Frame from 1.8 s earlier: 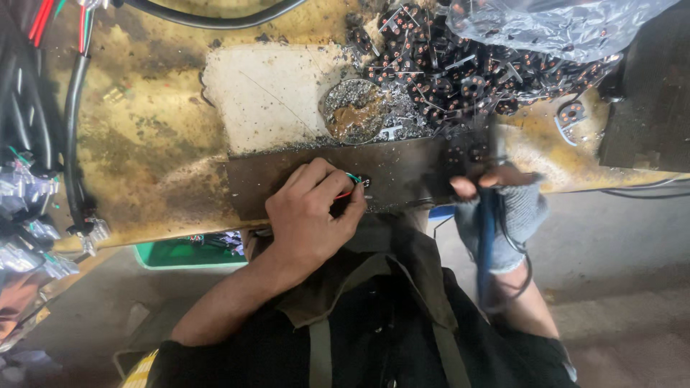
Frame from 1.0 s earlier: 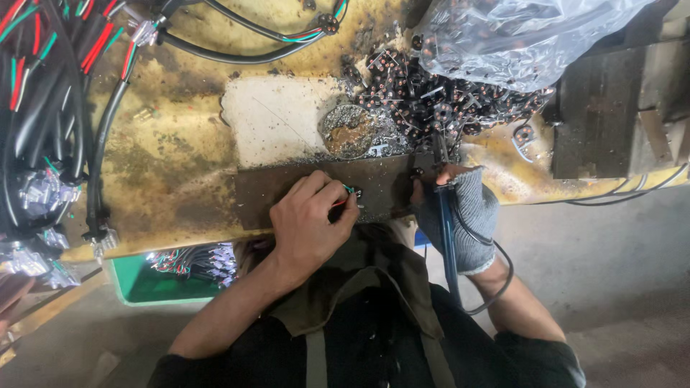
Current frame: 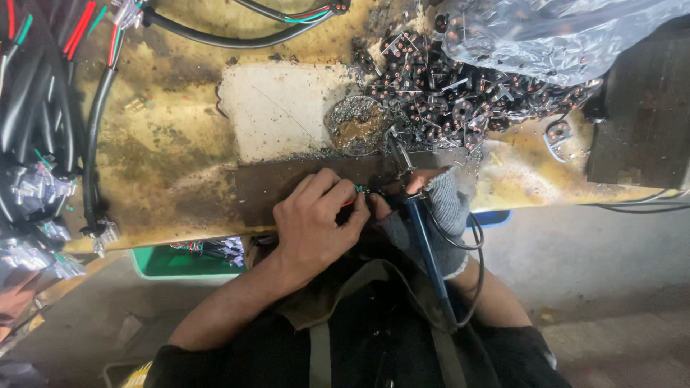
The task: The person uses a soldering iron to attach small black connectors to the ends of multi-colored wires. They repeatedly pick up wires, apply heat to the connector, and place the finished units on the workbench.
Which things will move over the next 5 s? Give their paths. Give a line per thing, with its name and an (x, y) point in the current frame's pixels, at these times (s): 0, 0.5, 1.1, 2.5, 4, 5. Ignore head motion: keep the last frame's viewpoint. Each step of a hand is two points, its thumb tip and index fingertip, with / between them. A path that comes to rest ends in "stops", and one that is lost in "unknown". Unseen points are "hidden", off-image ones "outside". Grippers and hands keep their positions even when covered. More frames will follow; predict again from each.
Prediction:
blue-handled soldering iron: (419, 224) (410, 220) (407, 210) (404, 211) (420, 216) (408, 226)
black cable with colored wires: (346, 207) (317, 216) outside stops
black cable with colored wires: (92, 129) (92, 129) (66, 96) (69, 41) (329, 215) (331, 207)
small round black connector: (363, 192) (359, 193) hidden outside hidden hidden
small round black connector: (390, 189) (384, 186) (369, 175) (366, 179) (365, 184) (366, 191)
left hand: (359, 196)/(347, 201) (336, 210)/(318, 188) (92, 129)/(81, 122) (68, 77)/(57, 74) (357, 203)/(350, 197) (355, 199)/(347, 194)
right hand: (377, 191)/(400, 188) (372, 188)/(401, 179) (365, 192)/(398, 175) (365, 194)/(387, 182) (374, 204)/(407, 188) (370, 212)/(395, 198)

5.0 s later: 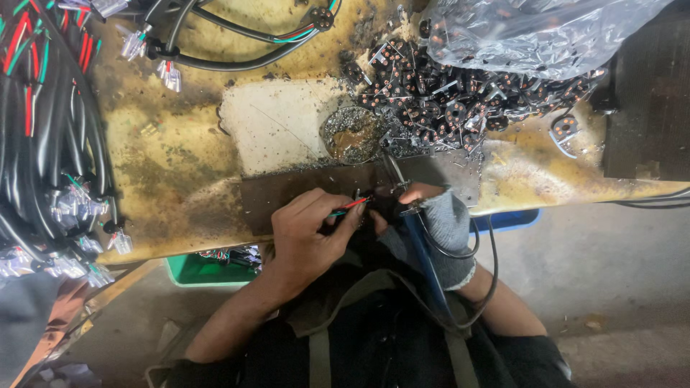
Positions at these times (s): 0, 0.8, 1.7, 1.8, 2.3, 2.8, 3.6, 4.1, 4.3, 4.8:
blue-handled soldering iron: (416, 232) (438, 259) (441, 272) (447, 265) (449, 258) (410, 227) (427, 225) (429, 225) (426, 229) (402, 235)
black cable with colored wires: (334, 216) (352, 202) (357, 206) (357, 207) (357, 203) (350, 207) (336, 214) (333, 186) (341, 188) (338, 223)
small round black connector: (369, 198) (370, 200) (370, 200) (370, 200) (370, 200) hidden hidden (361, 174) (361, 180) (360, 195)
left hand: (360, 206)/(351, 202) (370, 199)/(360, 195) (370, 203)/(360, 199) (371, 203)/(361, 200) (369, 199)/(358, 198) (364, 204)/(351, 193) (363, 207)/(359, 195) (347, 163)/(338, 173) (359, 176)/(347, 179) (361, 214)/(361, 209)
right hand: (377, 218)/(401, 204) (417, 212)/(424, 215) (417, 235)/(421, 234) (413, 234)/(420, 235) (418, 218)/(429, 216) (375, 205)/(392, 208) (380, 193)/(414, 186) (376, 194)/(379, 197) (376, 204)/(393, 205) (376, 215)/(393, 218)

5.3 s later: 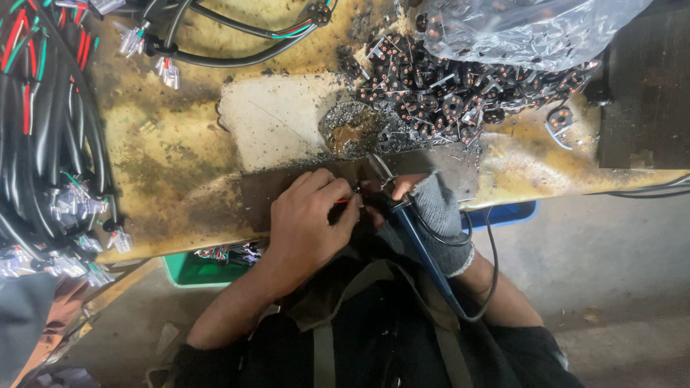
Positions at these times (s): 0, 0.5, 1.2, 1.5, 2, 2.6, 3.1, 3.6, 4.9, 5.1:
blue-handled soldering iron: (412, 232) (435, 257) (448, 253) (438, 264) (441, 263) (438, 258) (458, 178) (441, 212) (422, 218) (429, 218)
black cable with colored wires: (339, 208) (349, 211) (350, 207) (350, 207) (350, 204) (349, 205) (348, 198) (350, 199) (345, 206) (312, 217)
left hand: (356, 201)/(348, 199) (363, 201)/(354, 205) (366, 201)/(349, 204) (365, 201)/(349, 204) (363, 198)/(347, 202) (362, 199)/(347, 203) (363, 192)/(347, 197) (365, 195)/(348, 198) (360, 196)/(337, 187) (321, 215)/(316, 194)
right hand: (414, 187)/(398, 204) (408, 230)/(408, 231) (418, 225)/(425, 224) (410, 235)/(411, 236) (413, 228)/(420, 229) (411, 226)/(422, 224) (443, 145)/(447, 143) (441, 182)/(428, 165) (384, 189)/(411, 192) (384, 188)/(410, 186)

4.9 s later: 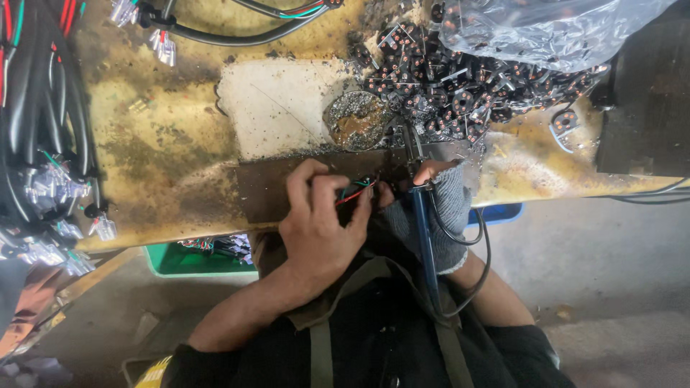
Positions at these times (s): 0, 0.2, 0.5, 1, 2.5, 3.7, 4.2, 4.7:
blue-handled soldering iron: (422, 216) (427, 215) (424, 206) (448, 204) (439, 212) (418, 226) (422, 261) (427, 268)
black cable with colored wires: (345, 200) (312, 211) (225, 34) stops
black cable with colored wires: hidden hidden hidden (311, 174) (339, 201) (339, 200) (350, 203) (354, 201)
small round black connector: (369, 182) (354, 191) hidden hidden outside stops
small round black connector: (399, 183) (397, 176) (390, 174) (369, 184) stops
left hand: (362, 191)/(338, 180) (322, 209)/(319, 187) (168, 77)/(97, 34) (258, 205)/(261, 185) (364, 196)/(359, 187) (363, 190)/(353, 191) (367, 196)/(358, 196) (369, 198)/(359, 195)
right hand: (384, 184)/(412, 188) (383, 183)/(410, 183) (381, 178)/(415, 172) (412, 186)/(437, 172) (381, 187)/(401, 179) (382, 204)/(411, 182) (395, 228)/(404, 227) (410, 226)/(410, 229)

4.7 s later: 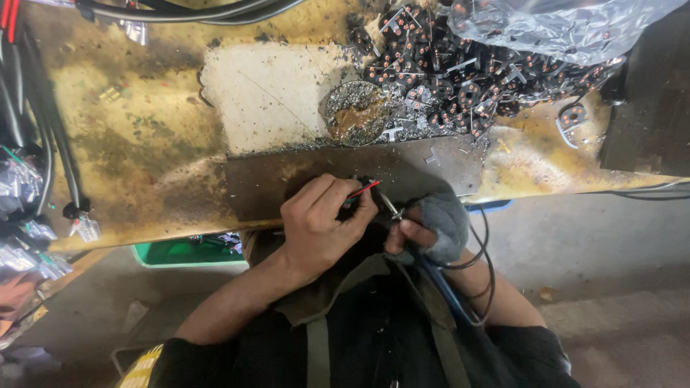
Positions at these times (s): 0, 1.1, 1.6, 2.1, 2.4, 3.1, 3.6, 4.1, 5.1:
blue-handled soldering iron: (425, 262) (438, 254) (407, 210) (411, 214) (416, 210) (412, 214) (397, 223) (388, 224) (405, 229)
black cable with colored wires: (351, 196) (351, 197) (344, 194) (338, 193) (335, 201) (328, 150) (322, 204) (331, 205) (328, 195)
small round black connector: (363, 184) (363, 184) (365, 185) (366, 185) (367, 185) (370, 163) (374, 193) (360, 182) (359, 187)
left hand: (367, 192)/(357, 190) (368, 192)/(355, 193) (362, 179)/(346, 187) (361, 191)/(350, 178) (357, 191)/(354, 182) (344, 133)/(330, 141) (342, 181)/(335, 187) (349, 194)/(348, 190) (346, 191)/(335, 190)
right hand: (408, 219)/(408, 222) (410, 213)/(415, 215) (366, 189)/(391, 174) (403, 186)/(400, 198) (368, 174)/(381, 174) (362, 188)/(385, 185) (362, 203)/(377, 186) (363, 199)/(370, 194) (367, 199)/(395, 182)

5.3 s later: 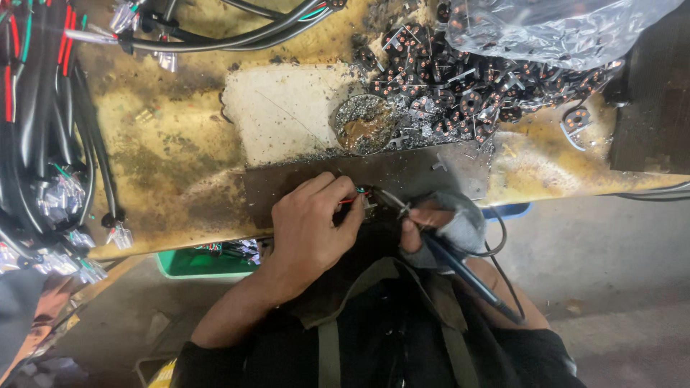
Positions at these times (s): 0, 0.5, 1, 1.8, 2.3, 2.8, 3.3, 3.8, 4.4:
blue-handled soldering iron: (440, 250) (443, 248) (454, 247) (448, 254) (457, 245) (454, 247) (472, 171) (459, 179) (441, 224)
right hand: (395, 219)/(411, 213) (418, 211)/(422, 218) (416, 218)/(419, 210) (410, 220)/(417, 212) (414, 219)/(420, 210) (412, 215)/(418, 208) (447, 136)/(453, 121) (455, 148)/(445, 145) (439, 184)/(419, 159)

